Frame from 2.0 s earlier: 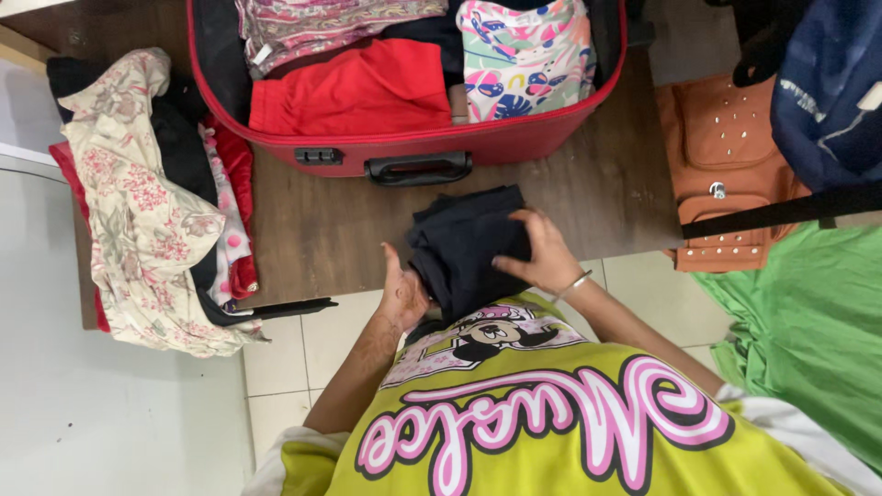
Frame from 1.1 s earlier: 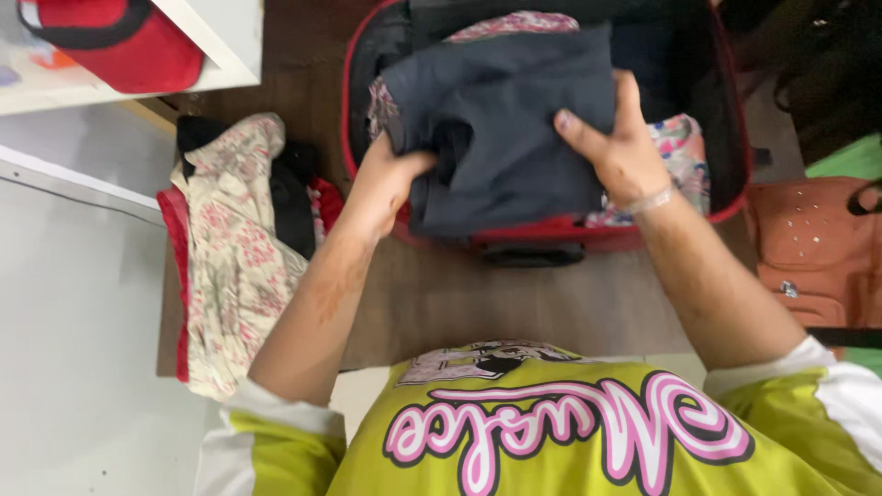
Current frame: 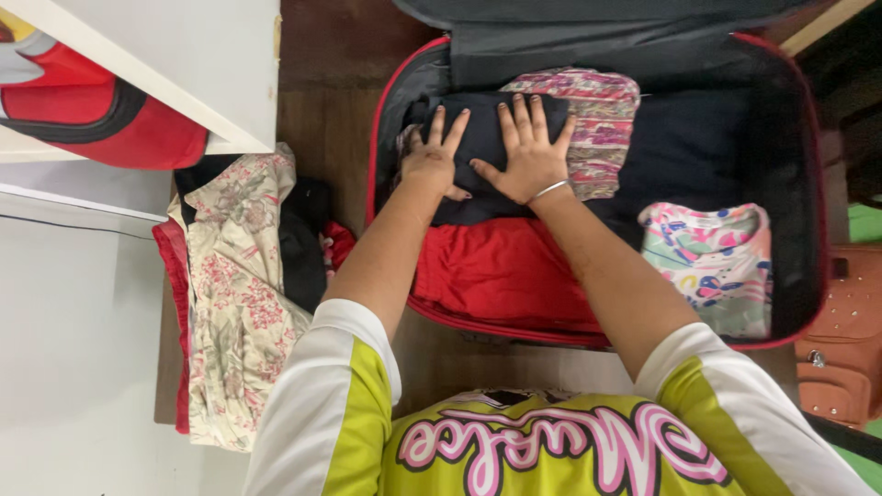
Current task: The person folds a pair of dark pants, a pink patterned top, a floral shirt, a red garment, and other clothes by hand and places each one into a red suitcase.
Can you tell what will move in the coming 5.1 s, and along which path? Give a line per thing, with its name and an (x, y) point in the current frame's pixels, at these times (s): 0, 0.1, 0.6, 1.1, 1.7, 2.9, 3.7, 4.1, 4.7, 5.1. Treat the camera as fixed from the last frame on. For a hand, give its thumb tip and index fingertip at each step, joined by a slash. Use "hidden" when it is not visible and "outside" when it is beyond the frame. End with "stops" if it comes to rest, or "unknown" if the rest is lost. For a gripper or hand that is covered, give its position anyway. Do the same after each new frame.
cream floral shirt: (237, 296) (237, 296) (237, 296) (237, 296) (237, 296) (281, 331) (299, 331) (308, 341) (475, 366) (558, 449)
left hand: (462, 203)/(463, 109) (460, 203)/(460, 109) (442, 167)/(446, 114) (512, 177)/(499, 137) (503, 211)/(485, 174) (372, 425)/(382, 404) (215, 278)/(197, 262) (245, 326)/(272, 299) outside/(482, 481) outside/(368, 460)
right hand: (475, 168)/(506, 103) (473, 174)/(505, 106) (484, 199)/(495, 136) (588, 174)/(625, 133) (585, 170)/(601, 129) (288, 271)/(323, 230) (301, 275)/(284, 257) (325, 295)/(335, 250) (510, 357)/(516, 304) (865, 379)/(841, 356)

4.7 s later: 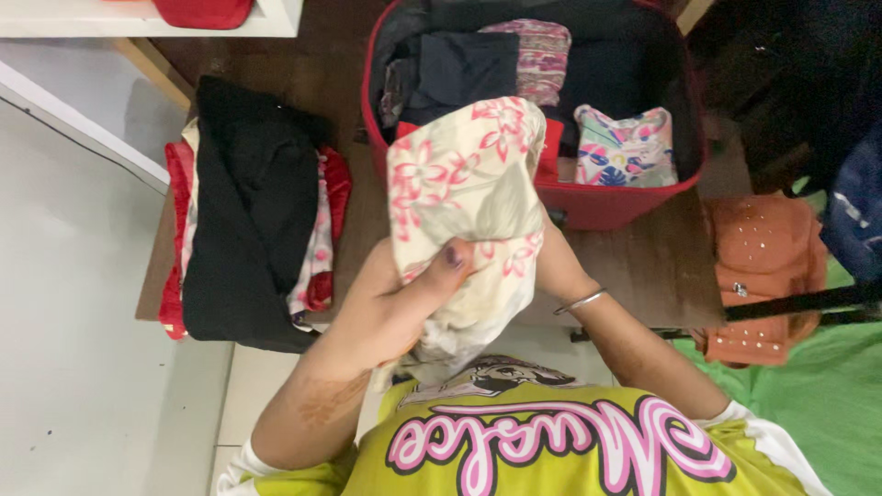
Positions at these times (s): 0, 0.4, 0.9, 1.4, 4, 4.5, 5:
cream floral shirt: (466, 227) (530, 280) (537, 245) (530, 260) (556, 192) (422, 162) (491, 111)
left hand: (448, 259)/(474, 249) (367, 277)/(371, 240) (437, 161)/(436, 154) (572, 177)/(580, 165) unknown
right hand: (496, 248)/(503, 196) (799, 223)/(780, 212) (767, 138)/(748, 157) (573, 204)/(581, 183) (662, 246)/(668, 225) (579, 399)/(554, 355) (742, 271)/(736, 245)

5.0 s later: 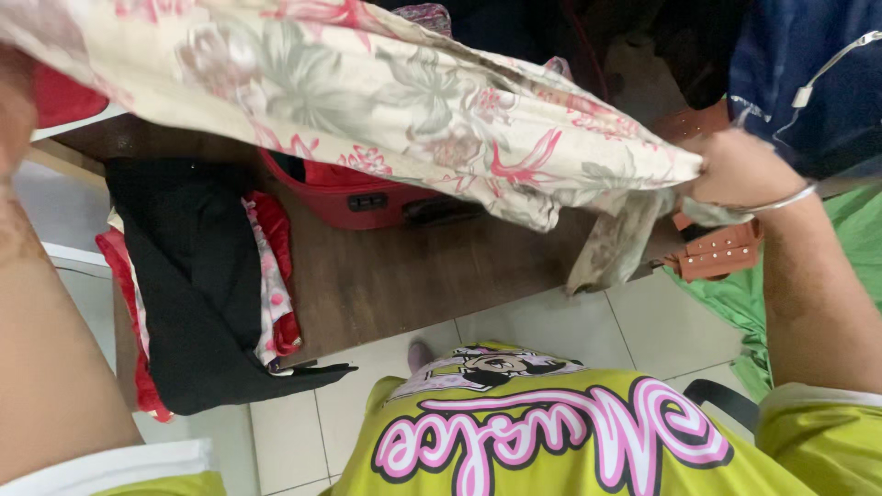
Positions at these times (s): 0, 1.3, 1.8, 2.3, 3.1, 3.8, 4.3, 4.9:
cream floral shirt: (400, 110) (446, 283) (443, 292) (447, 281) (516, 252) (510, 262) (461, 272) (462, 294)
left hand: (23, 143)/(26, 144) (246, 335)/(236, 332) (259, 338)/(229, 328) (251, 322)/(255, 304) (473, 309)/(469, 263) (468, 297)/(462, 256) (394, 269)/(386, 258) (440, 322)/(430, 305)
right hand: (675, 201)/(664, 177) (593, 208)/(598, 177) (595, 287)/(605, 256) (580, 264)/(594, 237) (588, 239)/(650, 222) (579, 250)/(583, 236) (439, 329)/(436, 296) (495, 295)/(499, 277)

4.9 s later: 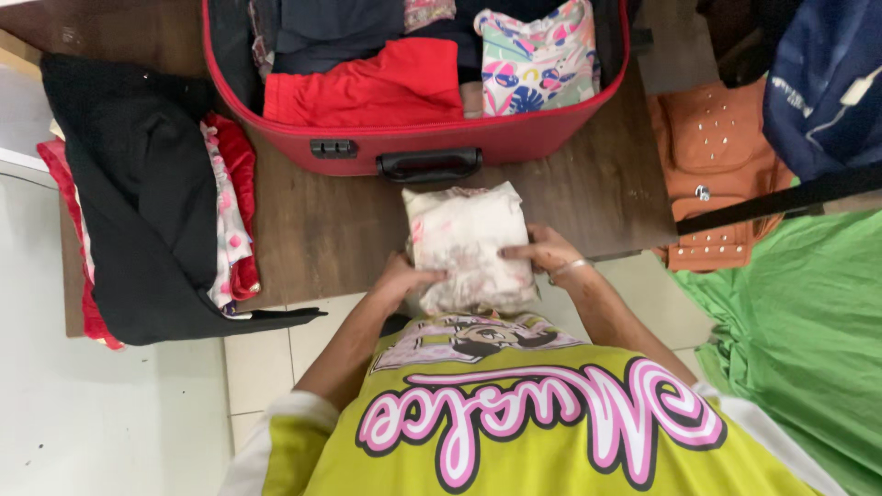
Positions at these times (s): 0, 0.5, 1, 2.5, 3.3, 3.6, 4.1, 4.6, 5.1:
cream floral shirt: (469, 248) (523, 6) outside outside stops
black trousers: (145, 200) (145, 200) (145, 200) (145, 200) (145, 200) (145, 200) (191, 189) (102, 205) (158, 186)
left hand: (444, 274)/(433, 255) (429, 78)/outside outside (362, 111)/(329, 60) (239, 244)/(182, 228) (179, 194)/(100, 177) (90, 177)/(98, 163) outside/(49, 160) (30, 157)/(77, 154)
right hand: (504, 252)/(509, 235) outside outside (479, 55)/(496, 33) (512, 63)/(535, 86) (453, 115)/(470, 123) (438, 143)/(468, 139) (291, 202)/(293, 165) (253, 211)/(258, 195)

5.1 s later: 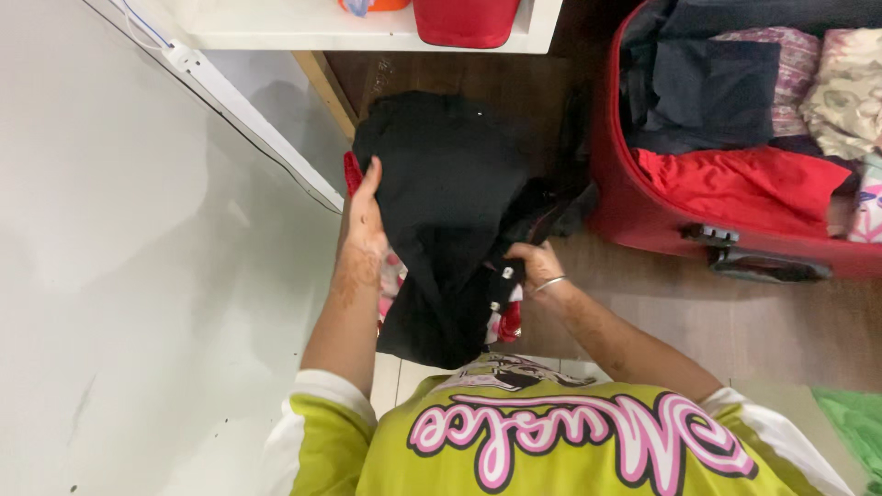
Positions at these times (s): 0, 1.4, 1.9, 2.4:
black trousers: (448, 214) (665, 278) outside (684, 276)
left hand: (377, 172)/(385, 173) (477, 283)/(458, 231) (534, 298)/(493, 267) (624, 325)/(635, 295)
right hand: (509, 251)/(510, 237) (773, 313)/(763, 292) outside (728, 311)/(733, 281)

